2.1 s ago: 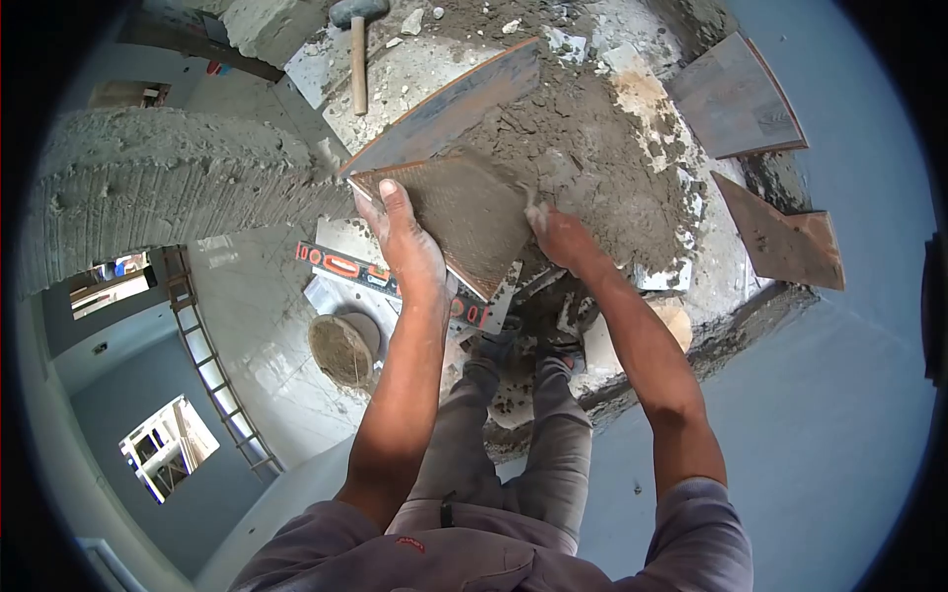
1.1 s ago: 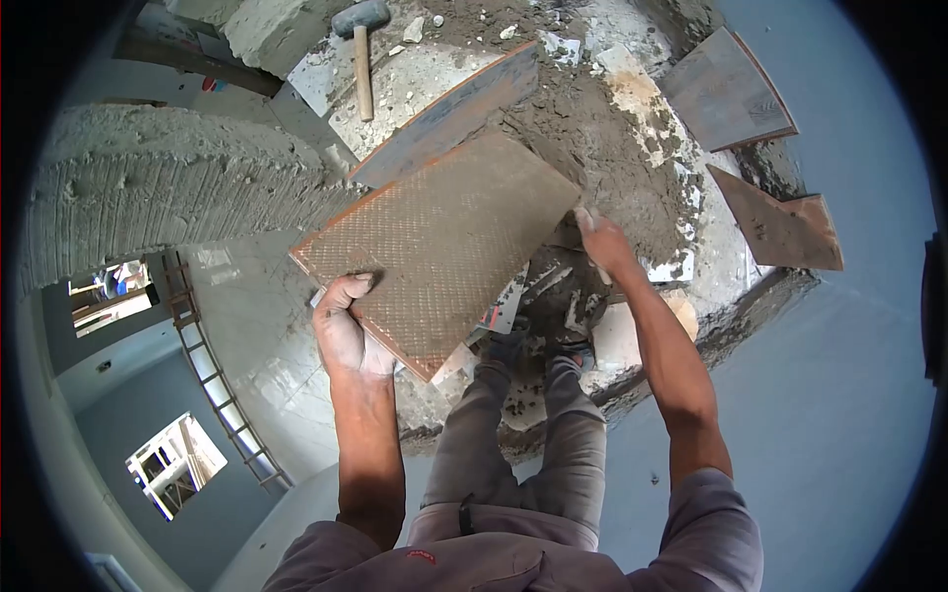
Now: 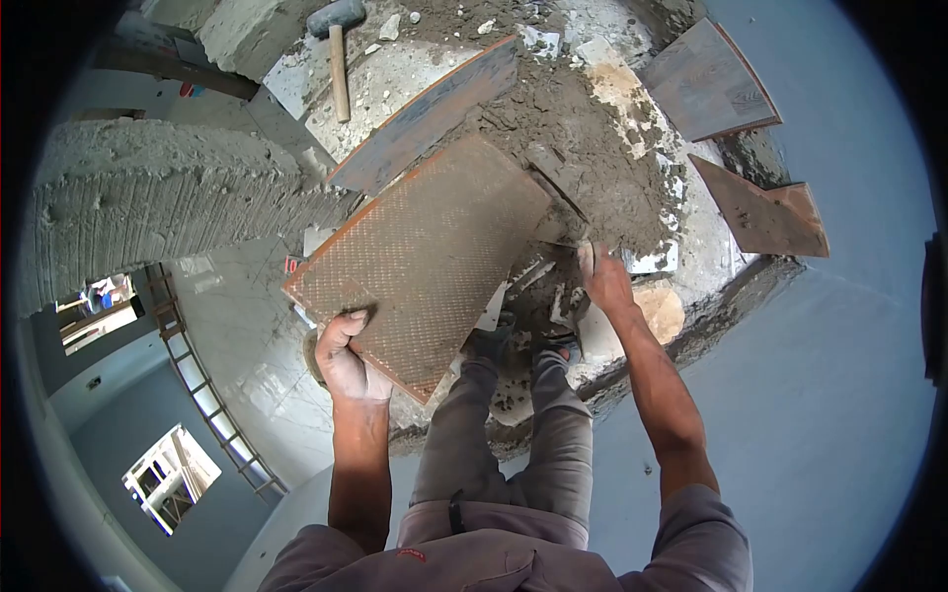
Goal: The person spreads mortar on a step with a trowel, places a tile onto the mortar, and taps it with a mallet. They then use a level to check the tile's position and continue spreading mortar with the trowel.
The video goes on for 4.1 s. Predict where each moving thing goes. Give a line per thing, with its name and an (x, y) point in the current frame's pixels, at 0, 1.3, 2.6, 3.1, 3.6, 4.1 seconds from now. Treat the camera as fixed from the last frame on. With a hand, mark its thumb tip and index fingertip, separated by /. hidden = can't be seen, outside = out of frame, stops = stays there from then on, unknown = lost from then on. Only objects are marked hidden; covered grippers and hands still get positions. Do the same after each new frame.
brown ceramic tile with textured back: (421, 263) (471, 239) (458, 253) (782, 257) (798, 257) (786, 249)
trowel with wooden handle: (560, 192) (581, 200) (616, 277) (663, 388) (660, 420) (649, 422)
left hand: (355, 322)/(358, 280) (394, 288)/(396, 249) (367, 330)/(378, 284) (802, 240)/(789, 197) (808, 249)/(820, 249) (797, 243)/(810, 250)
right hand: (580, 258)/(592, 252) (577, 276)/(597, 249) (593, 327)/(595, 321) (630, 425)/(628, 426) (635, 454)/(635, 447) (631, 457)/(624, 452)

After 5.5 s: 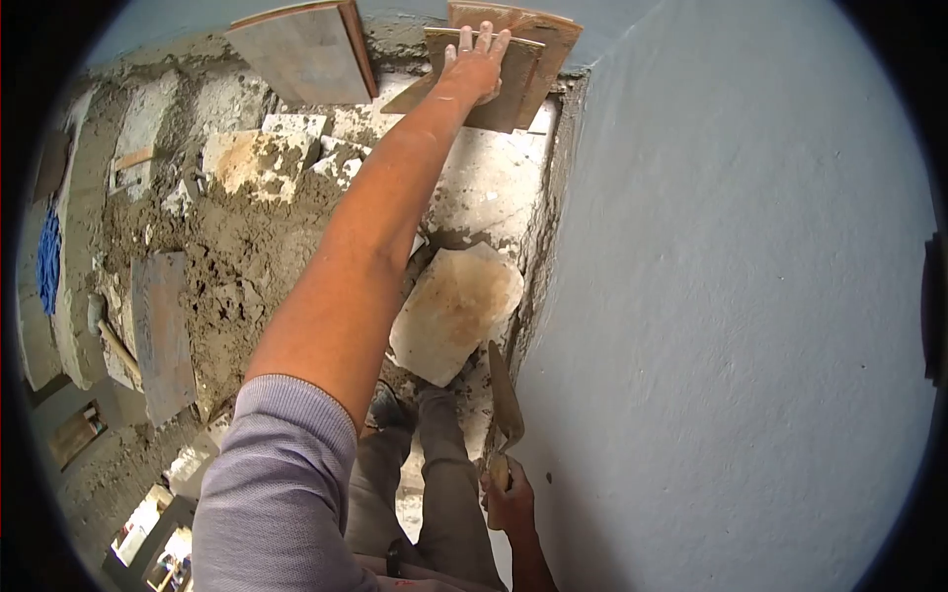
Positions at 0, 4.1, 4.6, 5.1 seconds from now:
brown ceramic tile with textured back: (486, 80) (281, 158) stops
trowel with wooden handle: (505, 406) hidden hidden (193, 279)

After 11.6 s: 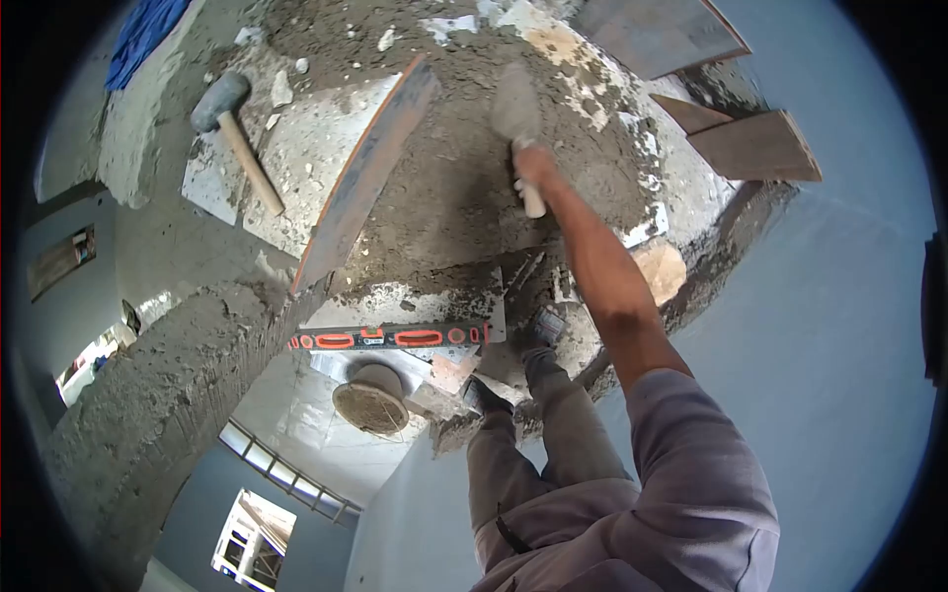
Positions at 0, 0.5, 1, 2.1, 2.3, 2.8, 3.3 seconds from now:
trowel with wooden handle: (517, 115) (555, 150) (502, 218) (581, 145) (554, 142) (584, 202) (469, 308)
right hand: (517, 151)/(519, 159) (564, 186)/(574, 182) (540, 254)/(551, 240) (580, 177)/(588, 174) (539, 154)/(536, 159) (592, 245)/(604, 230) (497, 308)/(510, 298)

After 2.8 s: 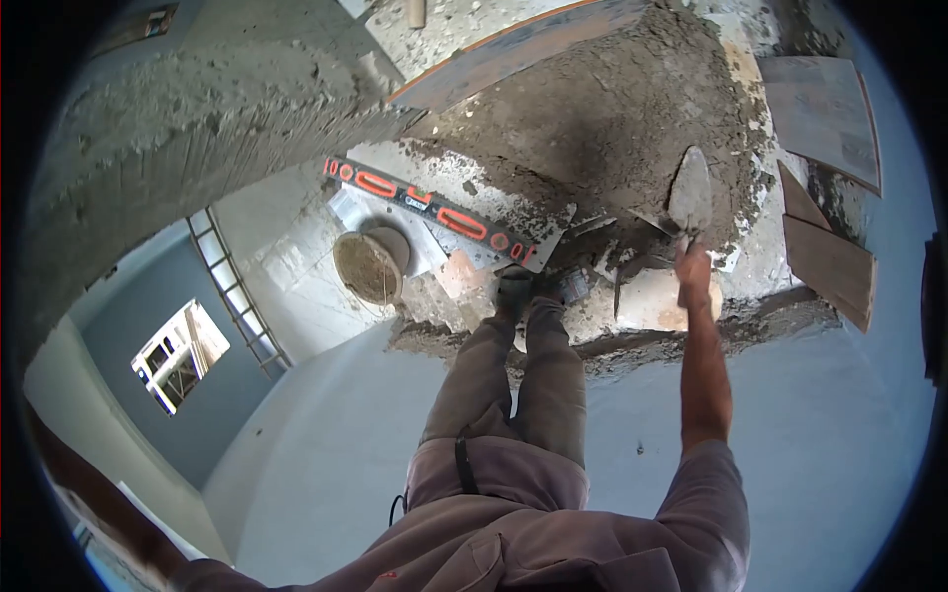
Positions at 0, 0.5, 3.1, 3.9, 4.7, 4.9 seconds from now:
trowel with wooden handle: (690, 200) (530, 224) (597, 249) (594, 243) (592, 253) (600, 257)
black and orange spirit level: (419, 204) (419, 204) (419, 204) (433, 210) (438, 231) (429, 230)
white mortar-spattered tile: (449, 186) (449, 186) (449, 186) (473, 197) (476, 217) (472, 215)
right hand: (676, 239)/(690, 234) (556, 239)/(571, 238) (557, 263)/(573, 265) (547, 255)/(561, 250) (554, 285)/(567, 279) (594, 298)/(605, 294)

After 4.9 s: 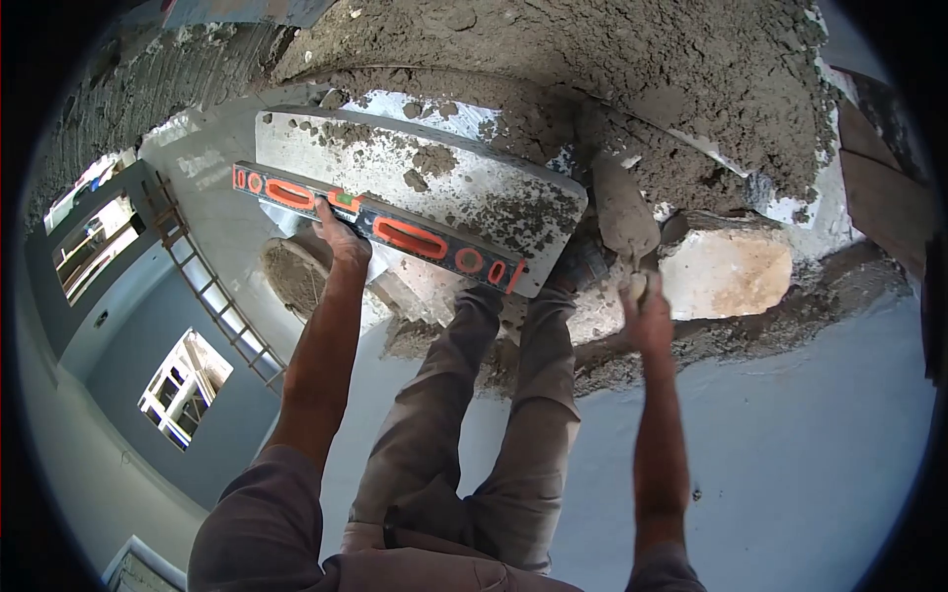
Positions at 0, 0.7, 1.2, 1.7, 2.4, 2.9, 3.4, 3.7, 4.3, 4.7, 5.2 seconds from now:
trowel with wooden handle: (627, 219) (529, 136) (485, 88) (538, 5) (601, 176) (579, 152) (522, 156) (528, 142) (542, 109) (534, 124) (532, 99)
white mortar-spattered tile: (421, 184) (401, 176) stops
left hand: (317, 201)/(323, 195) (378, 179)/(311, 137) (376, 176)/(309, 131) (374, 179)/(309, 134) stops
right hand: (625, 287)/(642, 278) (565, 156)/(583, 153) (548, 165)/(567, 157) (632, 49)/(636, 72) (649, 207)/(656, 198) (608, 183)/(626, 167) (588, 205)/(605, 193) (583, 186)/(595, 177) (590, 165)/(610, 154) (576, 169)/(599, 158) (583, 151)/(601, 136)

